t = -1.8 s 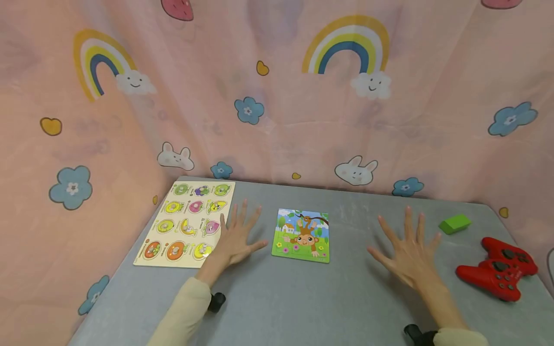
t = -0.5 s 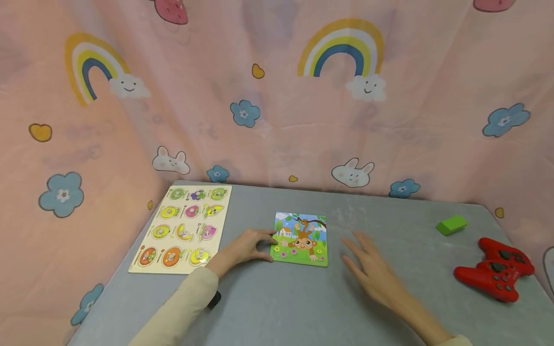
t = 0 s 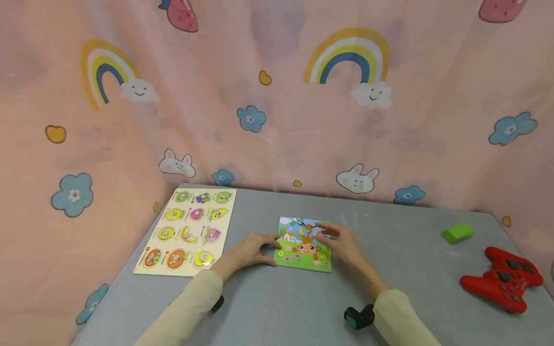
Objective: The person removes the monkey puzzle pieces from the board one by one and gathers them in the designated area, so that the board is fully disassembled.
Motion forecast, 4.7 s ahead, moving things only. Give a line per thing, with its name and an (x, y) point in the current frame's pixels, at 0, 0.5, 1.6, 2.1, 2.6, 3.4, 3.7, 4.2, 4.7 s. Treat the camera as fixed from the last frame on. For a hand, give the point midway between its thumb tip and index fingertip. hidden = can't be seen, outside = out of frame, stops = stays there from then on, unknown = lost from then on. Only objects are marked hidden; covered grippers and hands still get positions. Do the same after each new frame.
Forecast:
right hand: (323, 229) (302, 223) (294, 227) (293, 229) (293, 230) (294, 229) (293, 227) (293, 224) (299, 220)

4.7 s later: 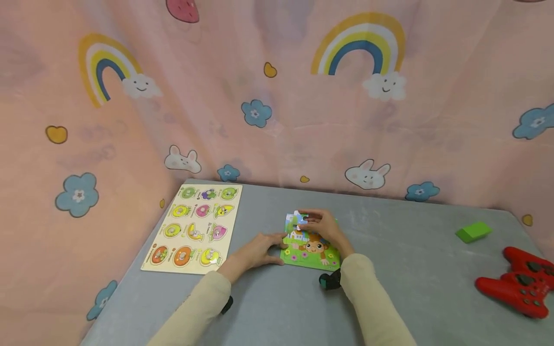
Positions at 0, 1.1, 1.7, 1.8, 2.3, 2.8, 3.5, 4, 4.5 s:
sky and tree corner puzzle piece: (299, 219) (321, 221) (344, 224) (348, 225) (357, 225) stops
right hand: (306, 218) (328, 219) (350, 224) (354, 224) (363, 224) (358, 224) (362, 226) (363, 224) (367, 217)

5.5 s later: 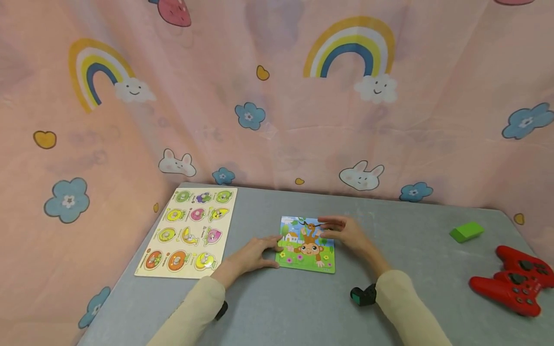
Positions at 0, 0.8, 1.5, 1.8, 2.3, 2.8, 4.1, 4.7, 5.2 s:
monkey tail edge puzzle piece: (308, 225) (307, 225) (310, 223) (311, 223) (311, 223) (310, 223) (313, 223) (326, 226) (341, 227)
right hand: (327, 226) (317, 229) (315, 229) (315, 229) (314, 229) (315, 225) (322, 222) (334, 224) (350, 225)

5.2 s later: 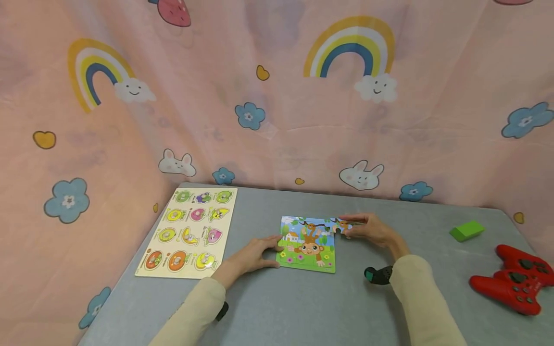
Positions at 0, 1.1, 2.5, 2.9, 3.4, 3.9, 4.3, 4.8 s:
monkey tail edge puzzle piece: (341, 227) (372, 228) stops
right hand: (350, 225) (381, 226) (381, 227) (382, 226) (384, 221) (377, 215) (364, 224) (342, 230)

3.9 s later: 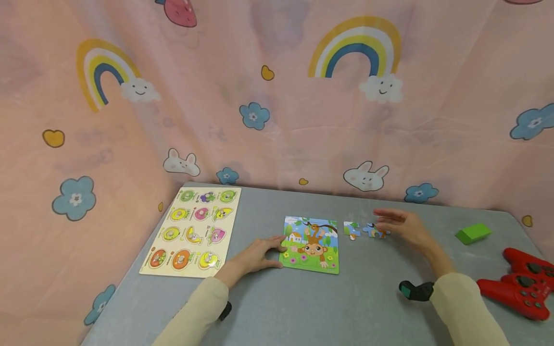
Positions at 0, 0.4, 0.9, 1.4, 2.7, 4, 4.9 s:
leafy branch corner puzzle piece: (328, 228) (328, 228) (328, 228) (328, 228) (329, 226) (327, 225) (346, 231)
right hand: (381, 217) (368, 225) (346, 231) (334, 234) (331, 233) (335, 225) (355, 228)

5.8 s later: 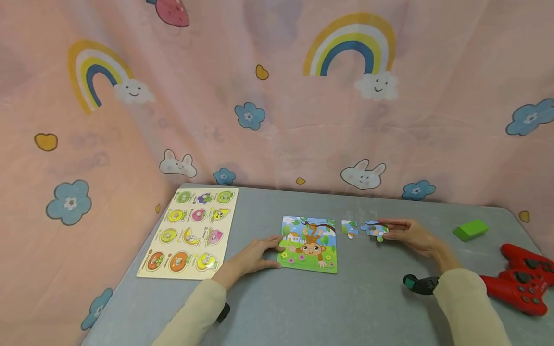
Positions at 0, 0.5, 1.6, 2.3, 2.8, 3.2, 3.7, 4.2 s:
leafy branch corner puzzle piece: (378, 231) (399, 231) stops
right hand: (386, 228) (406, 228) (406, 227) (408, 228) (409, 227) (414, 220) (389, 223) (356, 232)

